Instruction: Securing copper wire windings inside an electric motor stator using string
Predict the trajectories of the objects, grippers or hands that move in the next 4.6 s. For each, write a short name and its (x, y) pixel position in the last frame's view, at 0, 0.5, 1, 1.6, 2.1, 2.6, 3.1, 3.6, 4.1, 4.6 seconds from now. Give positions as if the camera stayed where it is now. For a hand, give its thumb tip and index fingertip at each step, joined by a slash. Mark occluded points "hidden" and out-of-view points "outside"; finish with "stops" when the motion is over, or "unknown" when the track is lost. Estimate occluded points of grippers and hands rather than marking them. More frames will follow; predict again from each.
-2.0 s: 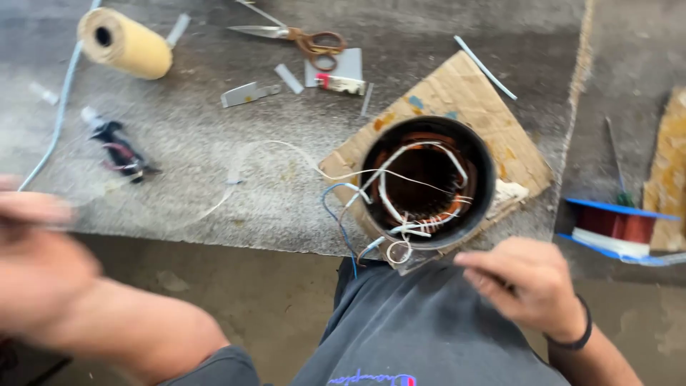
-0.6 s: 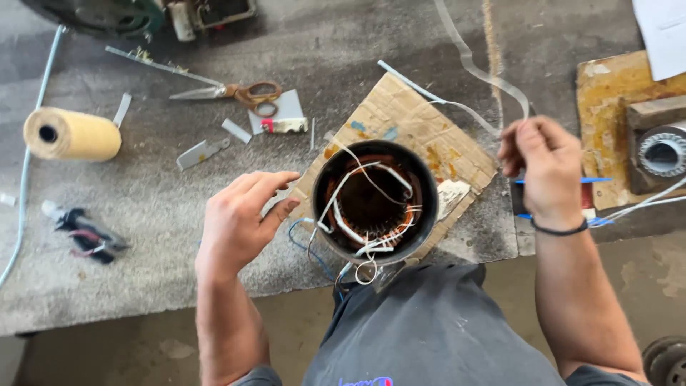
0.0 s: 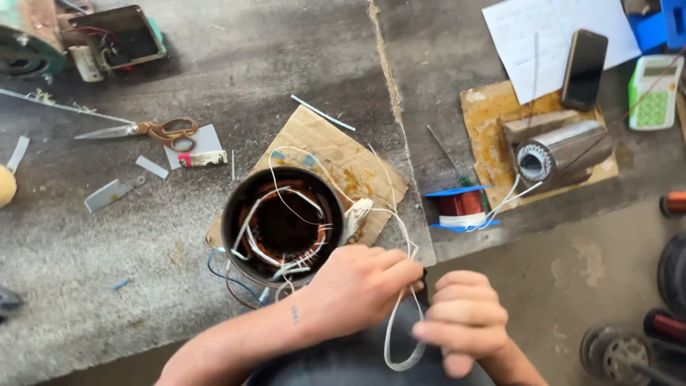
motor stator with copper windings: (283, 226) (283, 226) (283, 226) (283, 226) (283, 226) (272, 222) (264, 221) (268, 218) (295, 223) (295, 223)
white lacing string: (405, 289) (426, 322) outside (444, 379) (338, 298) (335, 247) (360, 232) (350, 228) (311, 281) (318, 257)
copper wire lacing needle: hidden hidden hidden (449, 340) (375, 272) (337, 218) (355, 216) (344, 211) hidden hidden
left hand: (410, 293)/(412, 284) outside outside (416, 330)/(415, 310) (297, 305)/(289, 295) (238, 270)/(251, 265) (234, 275)/(247, 269) (259, 246)/(266, 244) (305, 230)/(306, 236) (238, 218)/(229, 237)
right hand: (446, 334)/(426, 318) (399, 261)/(393, 251) (459, 309)/(440, 307) (511, 365)/(484, 349) (391, 299)/(392, 273) (346, 222)/(360, 221) (366, 214)/(376, 213) (352, 210)/(362, 209) (339, 217)/(341, 209) (323, 214)/(320, 198)

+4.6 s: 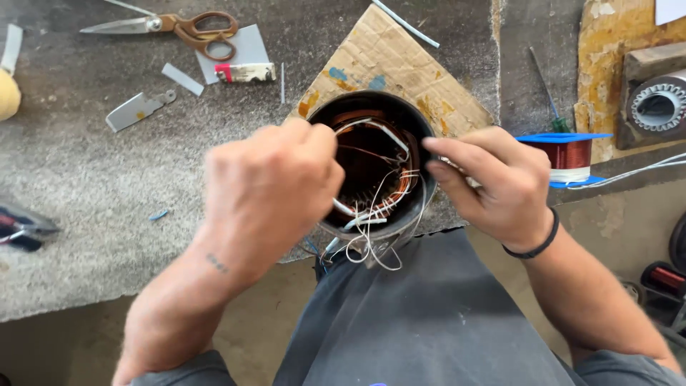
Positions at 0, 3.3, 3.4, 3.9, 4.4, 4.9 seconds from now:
white lacing string: (420, 214) (580, 255) (542, 246) (421, 212) (425, 206) (438, 292)
left hand: (319, 158)/(311, 181) (387, 197)/(395, 191) (397, 194)/(402, 185) (402, 171)/(397, 160) (397, 161)/(382, 150) (391, 252)/(380, 251)
right hand: (427, 161)/(425, 139) outside (597, 303)/(597, 281) (448, 235)/(453, 209) (463, 249)/(467, 251) (566, 222)/(558, 178)

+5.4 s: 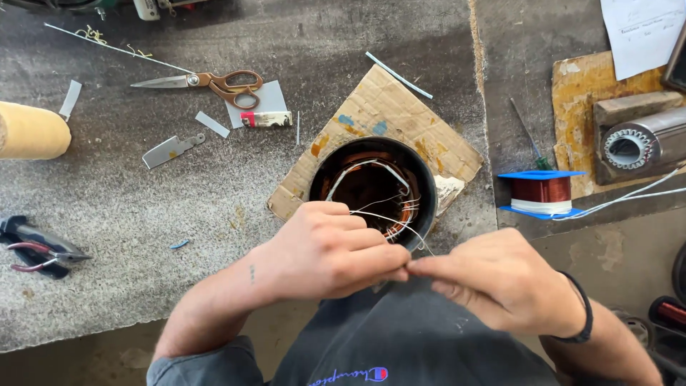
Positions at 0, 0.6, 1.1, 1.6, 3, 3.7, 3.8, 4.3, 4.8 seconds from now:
motor stator with copper windings: (373, 195) (373, 195) (368, 203) (364, 213) (372, 220) (371, 220) (373, 222) stops
white lacing string: (399, 223) (461, 262) (395, 207) (396, 198) (373, 203) (367, 206) stops
copper wire lacing needle: (507, 231) (441, 218) hidden hidden hidden hidden hidden (372, 159) hidden
left hand: (408, 280)/(401, 250) (413, 217)/(387, 218) (332, 149)/(374, 136) (298, 249)/(294, 201) (344, 188)/(350, 171) stops
right hand: (438, 293)/(413, 269) (474, 246)/(478, 238) (456, 197)/(436, 183) (370, 147)/(358, 137) (392, 162)/(384, 160) (383, 169)/(380, 165) (384, 164)/(378, 159) (387, 174)/(375, 171) (392, 167)/(381, 165)

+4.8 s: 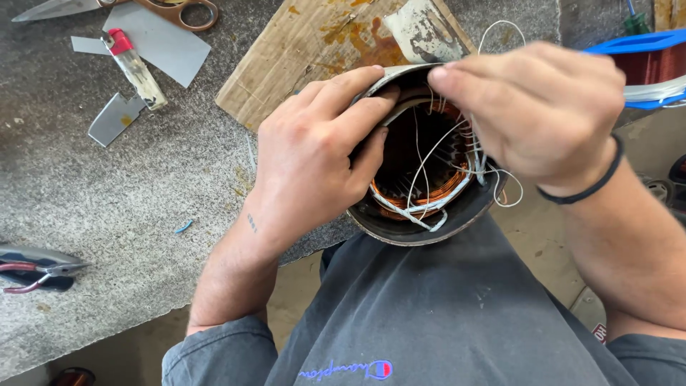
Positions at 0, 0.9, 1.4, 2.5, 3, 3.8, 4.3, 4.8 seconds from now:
motor stator with copper windings: (420, 159) (419, 156) (428, 142) (412, 140) (406, 142) stops
white lacing string: (431, 152) (433, 147) (485, 104) (471, 288) (529, 345) (474, 276) (527, 279) (514, 247)
copper wire lacing needle: hidden hidden hidden outside hidden hidden (520, 319) (471, 286)
left hand: (382, 125)/(390, 96) (383, 123)/(391, 97) (382, 123)/(392, 98) (418, 173)/(434, 139) (511, 313)/(507, 300) (523, 351)/(499, 346) (468, 134)/(476, 113) (444, 70)/(431, 83)
right hand: (464, 80)/(438, 79) (423, 61)/(434, 50) (386, 186)/(392, 181) outside unknown

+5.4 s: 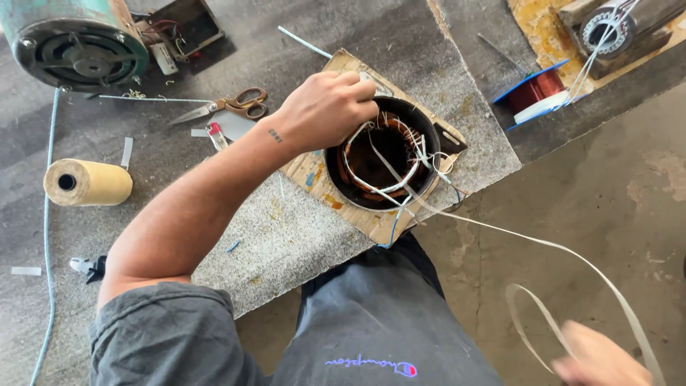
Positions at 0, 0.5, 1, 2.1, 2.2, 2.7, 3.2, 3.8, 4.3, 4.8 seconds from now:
motor stator with copper windings: (382, 154) (382, 154) (382, 154) (382, 154) (382, 154) (390, 161) (383, 161) (359, 197) (353, 189) (384, 160)
white lacing string: (536, 239) (500, 280) (497, 289) (427, 190) (428, 190) (394, 139) (396, 146) (446, 154) (485, 160) (412, 138)
copper wire lacing needle: hidden hidden hidden (426, 270) (416, 249) (400, 125) (382, 114) hidden hidden hidden
left hand: (363, 108)/(355, 118) (375, 115)/(358, 117) (371, 123)/(362, 119) (411, 254)/(401, 249) (404, 235)/(397, 231) (322, 104)/(324, 105) (322, 109)/(324, 108) (334, 117)/(328, 117) (337, 110)/(327, 114) (365, 104)/(369, 98)

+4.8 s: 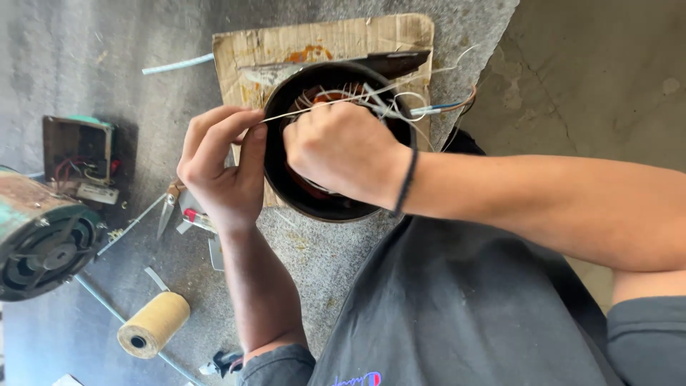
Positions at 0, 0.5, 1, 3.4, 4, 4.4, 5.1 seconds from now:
white lacing string: (343, 102) (347, 74) (364, 78) hidden hidden (458, 168) (375, 186)
left hand: (259, 121)/(257, 111) (268, 138)/(254, 110) (330, 70)/(328, 47) (276, 154)/(280, 140) (298, 177)/(287, 165) (310, 184)/(294, 158) (433, 264)/(447, 242)
right hand: (307, 136)/(312, 143) (390, 186)/(399, 191) (366, 166)/(366, 144) unknown

